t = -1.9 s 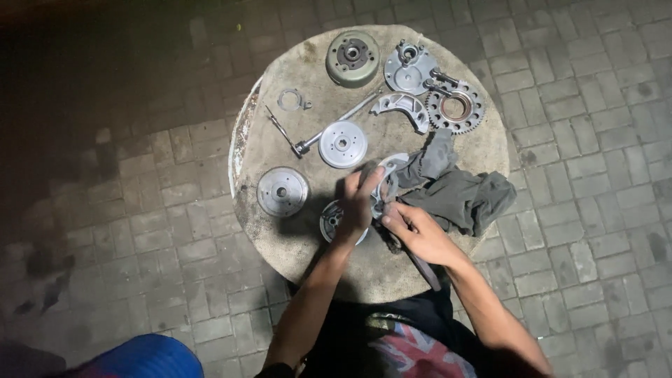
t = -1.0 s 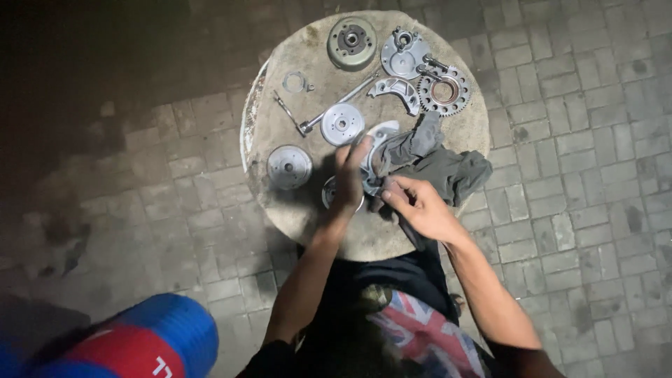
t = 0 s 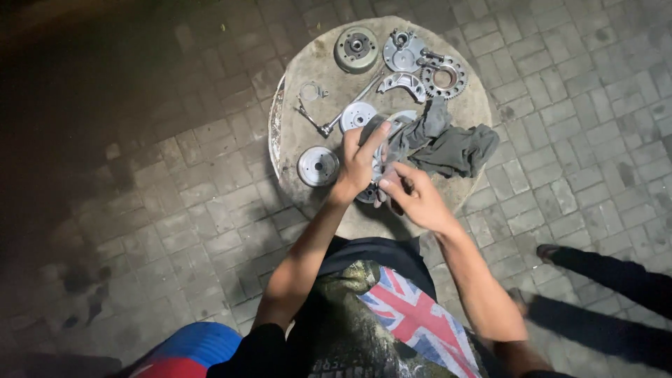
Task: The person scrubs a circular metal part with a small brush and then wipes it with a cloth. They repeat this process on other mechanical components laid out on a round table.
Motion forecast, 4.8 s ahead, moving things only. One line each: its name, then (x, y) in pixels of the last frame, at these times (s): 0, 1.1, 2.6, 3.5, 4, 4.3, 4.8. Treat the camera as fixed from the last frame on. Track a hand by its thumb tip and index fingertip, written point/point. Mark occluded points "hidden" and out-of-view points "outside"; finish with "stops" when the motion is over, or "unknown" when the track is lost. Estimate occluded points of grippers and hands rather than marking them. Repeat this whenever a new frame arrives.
curved silver brake shoe: (380, 136) (360, 124) (320, 157) (327, 161) (327, 164) (320, 154) (322, 157)
folded reddish sandpaper strip: (393, 189) (372, 173) (372, 162) stops
left hand: (390, 124)/(384, 157) (367, 109)/(364, 141) (306, 155)/(334, 148) (343, 151)/(331, 142) (324, 152)/(339, 154) (308, 146)/(327, 146) (318, 145)/(327, 139)
right hand: (378, 177)/(385, 188) (360, 166)/(362, 171) (369, 149)/(360, 143) (381, 149)/(381, 161) stops

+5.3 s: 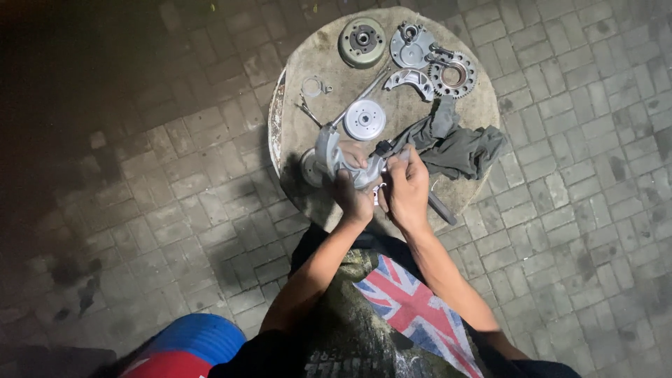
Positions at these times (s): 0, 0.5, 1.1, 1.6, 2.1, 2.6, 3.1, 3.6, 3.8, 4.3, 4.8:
curved silver brake shoe: (341, 169) (338, 170) (338, 168) (340, 166) (344, 169) (325, 164) (330, 161) (331, 165) (336, 169) (348, 181) (385, 170)
folded reddish sandpaper strip: (397, 168) (393, 172) (392, 171) (392, 170) (399, 167) (393, 172) (394, 180) (390, 188) (389, 195) (408, 221) (453, 204)
left hand: (340, 166)/(336, 149) (341, 164)/(327, 135) (336, 159)/(337, 138) (338, 168)/(325, 133) (337, 157)/(338, 147) (305, 158)/(335, 160) (314, 149)/(342, 161) (314, 156)/(346, 164) (323, 163)/(358, 169) (320, 160)/(365, 156) (370, 151)/(405, 144)
right hand: (399, 158)/(396, 167) (393, 163)/(395, 174) (399, 159)/(396, 170) (387, 163)/(394, 174) (403, 157)/(403, 165) (399, 162)/(396, 175) (389, 172)/(398, 174) (380, 179)/(389, 161) (382, 191)/(381, 184) (396, 212)/(402, 209) (453, 209)/(457, 184)

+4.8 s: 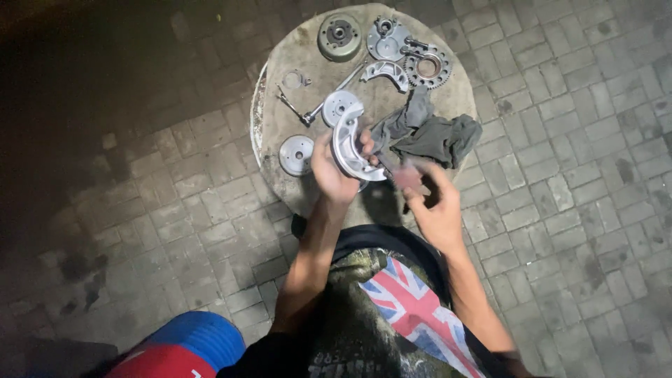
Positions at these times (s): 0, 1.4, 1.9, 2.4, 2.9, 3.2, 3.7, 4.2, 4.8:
curved silver brake shoe: (344, 149) (352, 126) (357, 123) (358, 129) (362, 124) (370, 127) (361, 128) (365, 136) (369, 135)
folded reddish sandpaper strip: (407, 181) (383, 176) (378, 179) (374, 170) (377, 175) (372, 164) (371, 168) (401, 166) (377, 172)
left hand: (328, 130)/(363, 125) (334, 106)/(373, 107) (338, 108)/(376, 110) (338, 108)/(368, 113) (339, 100)/(382, 113) (343, 99)/(373, 109) (342, 123)/(370, 118) (335, 105)/(380, 121) (341, 117)/(388, 127)
right hand: (408, 185)/(411, 161) (372, 175)/(377, 158) (369, 183)/(365, 168) (372, 186)/(363, 175) (376, 185)/(378, 159) (369, 177)/(361, 162) (370, 184)/(360, 168) (404, 176)/(407, 149) (372, 183)/(379, 167)

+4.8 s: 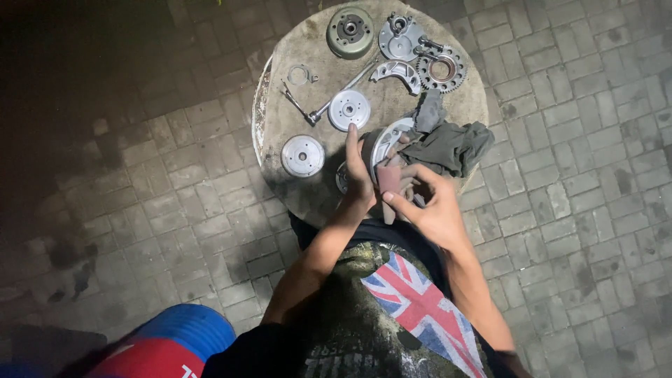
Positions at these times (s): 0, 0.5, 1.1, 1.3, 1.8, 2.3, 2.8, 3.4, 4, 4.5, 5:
curved silver brake shoe: (381, 143) (384, 148) (394, 156) (397, 154) (388, 151) (386, 154) (379, 155) (368, 144) (360, 148) (361, 151) (353, 153)
folded reddish sandpaper strip: (390, 185) (386, 184) (398, 187) (395, 191) (397, 184) (396, 189) (418, 179) (416, 183) (421, 190) (423, 184) (402, 194)
left hand: (354, 122)/(401, 136) (354, 129)/(382, 135) (378, 131)/(410, 142) (378, 130)/(409, 143) (364, 128)/(398, 132) (368, 128)/(399, 139) (357, 132)/(396, 146) (357, 127)/(378, 131) (339, 135)/(367, 124) (338, 133)/(373, 141) (328, 135)/(366, 150)
right hand: (384, 196)/(391, 179) (382, 187)/(395, 177) (389, 196)/(410, 152) (388, 201)/(411, 151) (388, 190)/(414, 145) (383, 200)/(414, 157) (404, 185)/(421, 181) (426, 186)/(426, 177) (430, 178)/(418, 199) (442, 176)/(414, 175) (398, 200)/(395, 175)

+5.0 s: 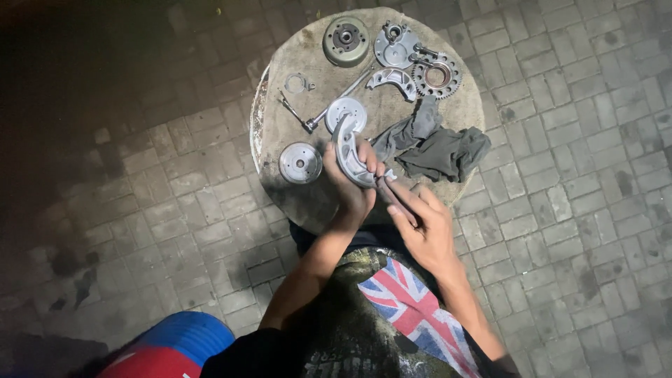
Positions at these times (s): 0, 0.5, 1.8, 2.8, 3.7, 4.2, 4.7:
curved silver brake shoe: (348, 161) (348, 162) (367, 166) (388, 169) stops
folded reddish sandpaper strip: (396, 201) (404, 201) (401, 195) (420, 166) (413, 185) (410, 183) (408, 189)
left hand: (323, 143)/(361, 157) (322, 147)/(358, 141) (338, 155)/(358, 135) (381, 156)/(365, 153) (379, 163)/(367, 153) stops
right hand: (392, 207)/(389, 182) (395, 203)/(394, 177) (412, 173)/(406, 152) (408, 159)/(416, 158) (411, 187)/(414, 172) (408, 184)/(404, 173) (403, 187)/(406, 186)

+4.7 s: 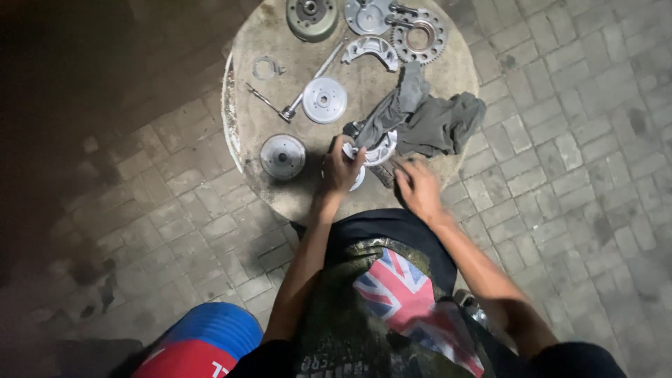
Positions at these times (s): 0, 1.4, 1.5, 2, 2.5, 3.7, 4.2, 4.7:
folded reddish sandpaper strip: (400, 172) (415, 160) (410, 161) (395, 166) (388, 177) (396, 167) stops
right hand: (394, 171)/(397, 169) (410, 163)/(413, 151) (405, 162)/(410, 151) (398, 169)/(387, 158) (387, 181)/(377, 167) (397, 167)/(391, 155) stops

